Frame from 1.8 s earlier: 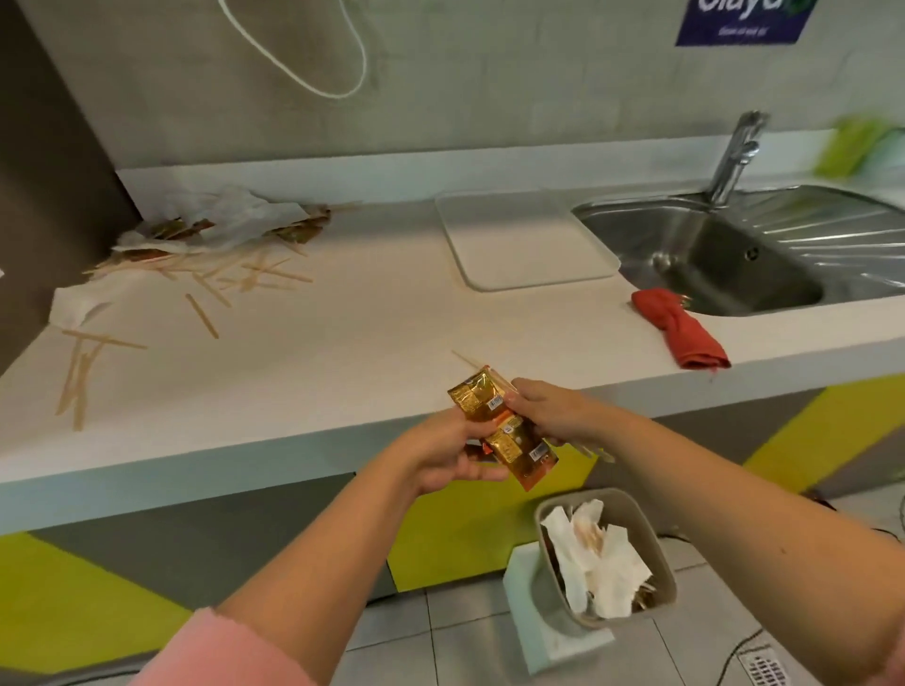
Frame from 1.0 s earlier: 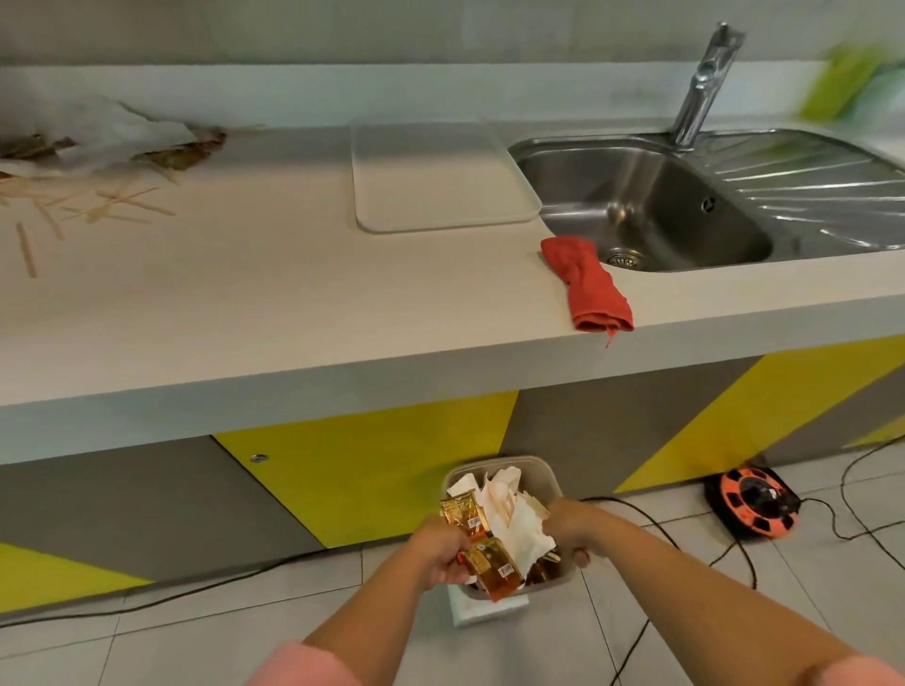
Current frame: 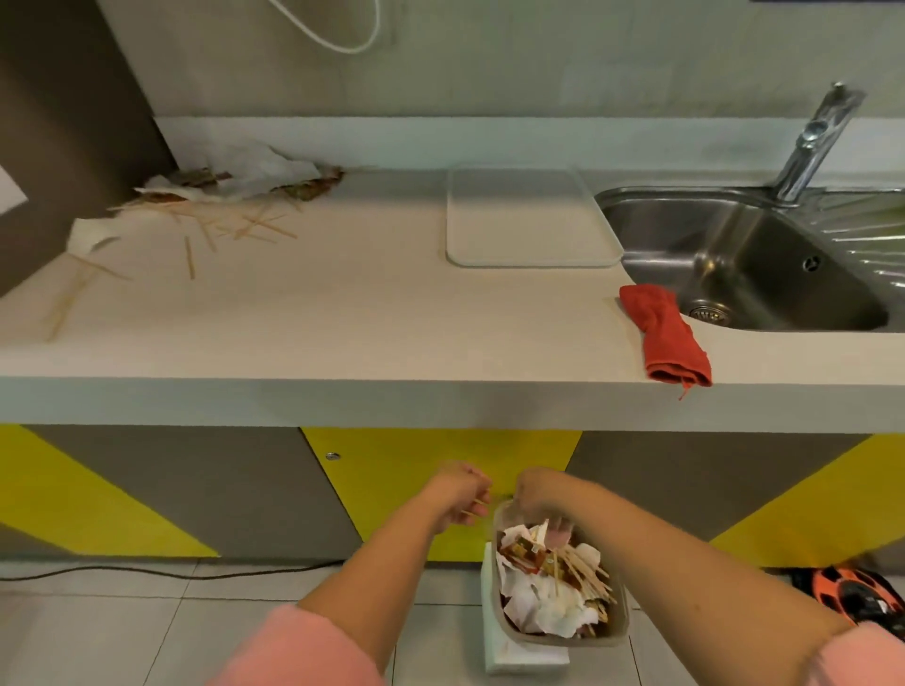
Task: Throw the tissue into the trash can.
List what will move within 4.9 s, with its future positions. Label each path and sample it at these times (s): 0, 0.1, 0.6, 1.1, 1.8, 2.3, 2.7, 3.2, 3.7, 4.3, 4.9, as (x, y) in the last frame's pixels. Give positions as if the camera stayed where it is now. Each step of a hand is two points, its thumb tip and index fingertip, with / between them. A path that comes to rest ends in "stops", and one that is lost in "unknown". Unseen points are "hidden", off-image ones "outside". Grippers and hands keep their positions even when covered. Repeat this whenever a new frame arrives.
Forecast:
bunch of white tissues: (247, 174) (247, 174) (247, 174) (247, 174) (247, 174) (247, 174) (247, 174) (146, 238) (136, 193) (155, 214) (167, 200)
left hand: (486, 483)/(490, 484) (464, 466)/(466, 471) (281, 355)/(277, 373) (101, 266)/(115, 271) (112, 220)/(121, 223) (112, 209)/(117, 215) (94, 206)/(100, 206) (125, 193)/(114, 192) (110, 137)/(109, 140) (115, 160)/(115, 156) (126, 149)/(126, 144)
right hand: (515, 521)/(529, 523) (486, 493)/(502, 500) (285, 393)/(319, 394) (149, 298)/(166, 307) (157, 218)/(173, 218) (210, 215)/(214, 212) (201, 200)/(205, 204) (174, 198)/(173, 195) (185, 209)/(194, 210) (169, 144)/(161, 132) (216, 164)/(207, 157)

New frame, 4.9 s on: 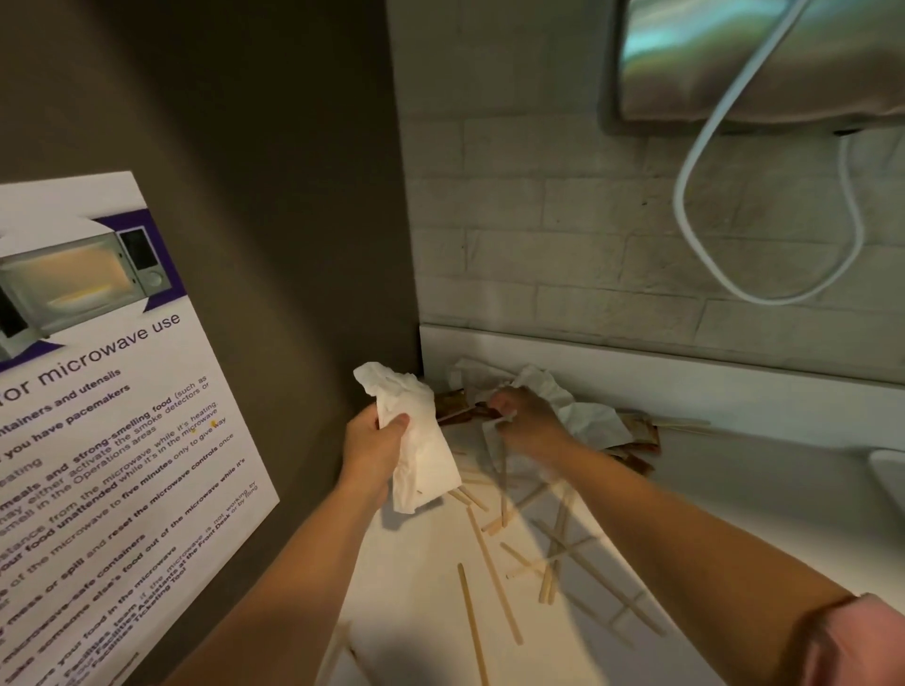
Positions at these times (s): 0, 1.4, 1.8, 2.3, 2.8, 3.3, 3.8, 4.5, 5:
bunch of white tissues: (414, 441) (452, 448) (435, 441) (424, 443) (434, 444) (452, 429) (459, 456) (520, 580) outside
left hand: (406, 414)/(403, 395) (423, 385)/(430, 390) (426, 427)/(404, 393) (414, 431)/(392, 395) (419, 426)/(385, 374) (429, 415)/(398, 363) (456, 392)/(468, 392) (500, 514)/(484, 454) (590, 629)/(510, 480)
right hand: (500, 420)/(485, 401) (439, 408)/(455, 381) (501, 401)/(496, 381) (521, 401)/(521, 387) (537, 366)/(527, 365) (474, 360)/(470, 380) (446, 393)/(452, 381) (484, 487)/(482, 461) (598, 623)/(577, 553)

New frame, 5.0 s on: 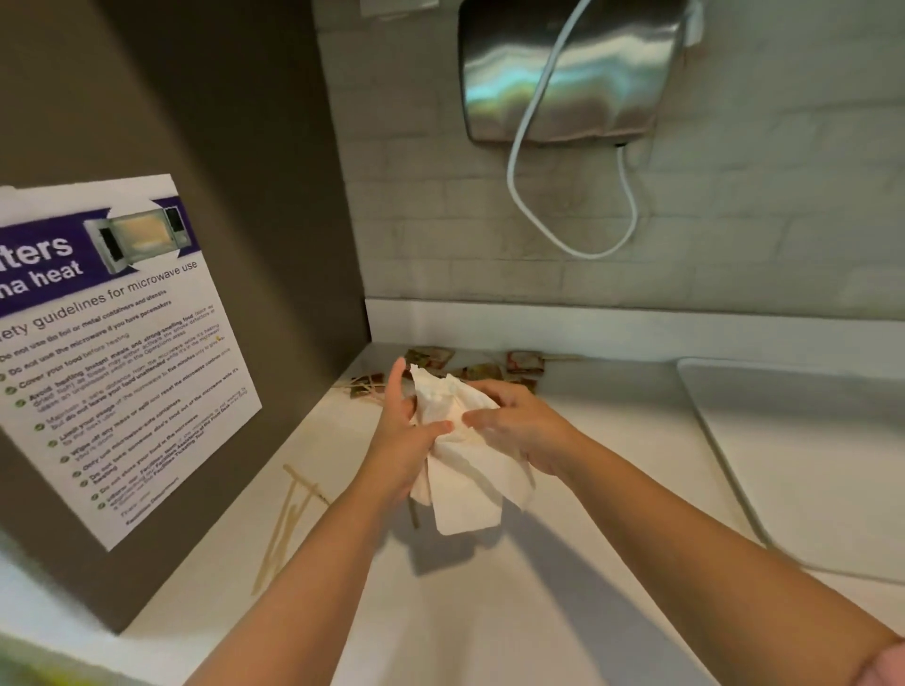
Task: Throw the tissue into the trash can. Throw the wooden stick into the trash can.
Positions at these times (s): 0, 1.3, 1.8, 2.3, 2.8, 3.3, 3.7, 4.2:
bunch of white tissues: (464, 455) outside outside outside outside outside outside hidden
left hand: (455, 426)/(410, 354) outside outside outside outside outside outside (338, 598)/(331, 592)
right hand: (459, 421)/(451, 392) outside outside outside outside outside outside (450, 641)/(448, 645)

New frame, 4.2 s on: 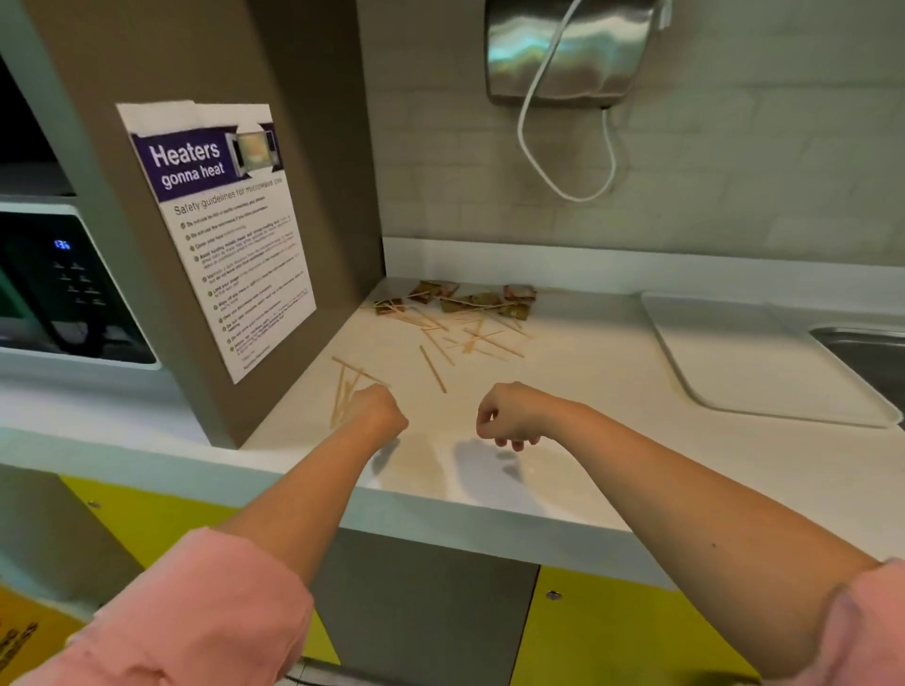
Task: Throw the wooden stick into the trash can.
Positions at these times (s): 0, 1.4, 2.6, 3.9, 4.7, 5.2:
bundle of wooden sticks: (346, 389) (360, 359) (370, 315) (389, 337) (414, 309) (413, 305)
left hand: (400, 421)/(391, 422) (351, 380)/(343, 376) (375, 318)/(384, 319) (392, 329)/(400, 335) (415, 299)/(423, 303) (414, 299)/(421, 301)
right hand: (486, 427)/(482, 436) (381, 372)/(379, 366) (437, 337)/(437, 339) (434, 365)/(440, 363) (438, 303)/(434, 306) (468, 347)/(463, 333)

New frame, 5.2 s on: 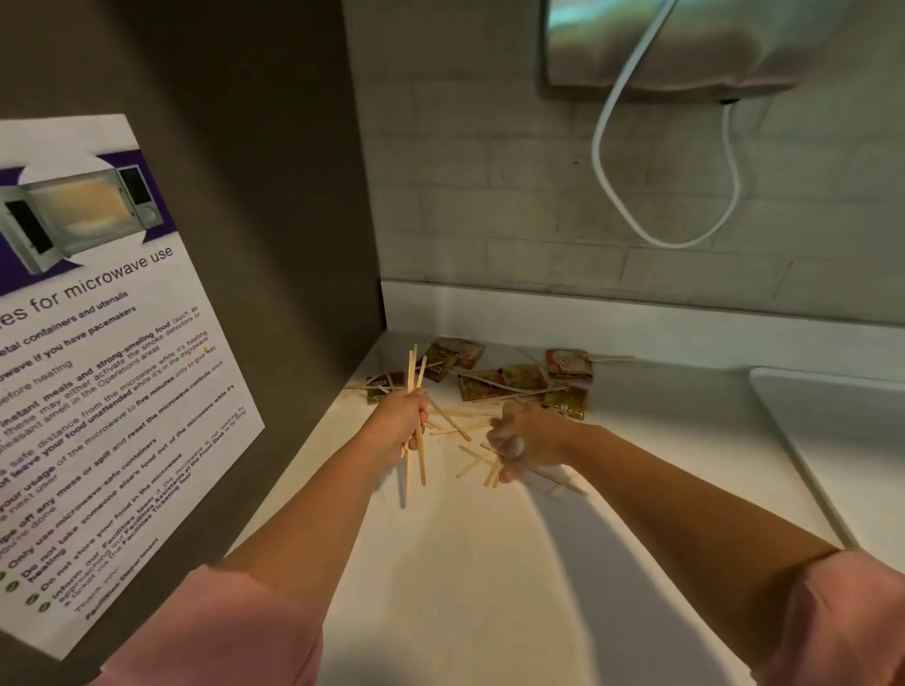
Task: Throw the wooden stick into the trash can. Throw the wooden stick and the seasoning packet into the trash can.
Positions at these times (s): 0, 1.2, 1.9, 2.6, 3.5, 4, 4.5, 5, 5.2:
bundle of wooden sticks: (414, 414) (427, 441) (516, 458) outside outside outside stops
left hand: (418, 395)/(428, 405) (430, 417)/(438, 420) (518, 438)/(535, 439) outside outside outside outside outside outside
right hand: (498, 477)/(490, 442) (476, 440)/(465, 438) (518, 441)/(497, 459) outside outside outside outside outside outside

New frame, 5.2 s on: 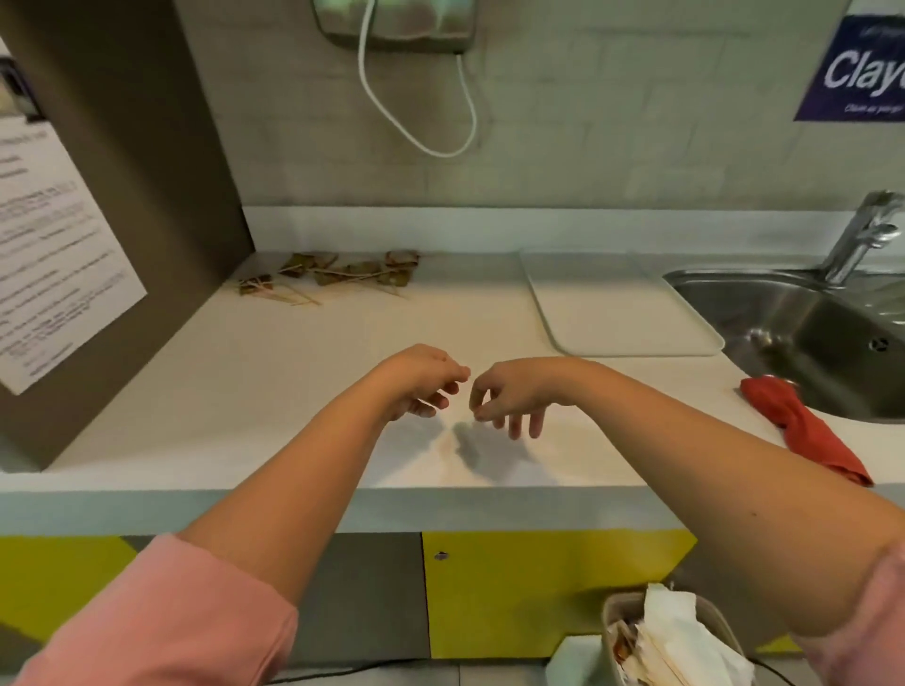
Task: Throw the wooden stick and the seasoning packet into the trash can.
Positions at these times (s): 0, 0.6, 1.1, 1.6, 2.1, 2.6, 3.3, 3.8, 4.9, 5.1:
bundle of wooden sticks: (290, 294) (290, 294) (290, 294) (290, 294) (297, 304) (292, 303) (294, 258) (314, 263) stops
red and gold seasoning packets: (399, 267) (399, 267) (399, 267) (399, 267) (399, 267) (399, 267) (399, 267) (399, 267) (377, 249) (343, 237)
left hand: (468, 370)/(465, 380) (295, 320)/(307, 318) (260, 310)/(267, 305) (267, 294)/(282, 278) (271, 301)/(277, 302) (270, 304)/(271, 309) (287, 270)/(296, 278) (317, 259)/(327, 251) (319, 260)/(322, 264) (325, 234)/(330, 254)
right hand: (475, 415)/(473, 411) (356, 332)/(359, 335) (340, 309)/(340, 317) (340, 292)/(332, 288) (345, 296)/(342, 305) (352, 294)/(347, 301) (356, 279)/(354, 287) (320, 265)/(322, 269) (375, 242)/(374, 246) (341, 223)/(341, 231)

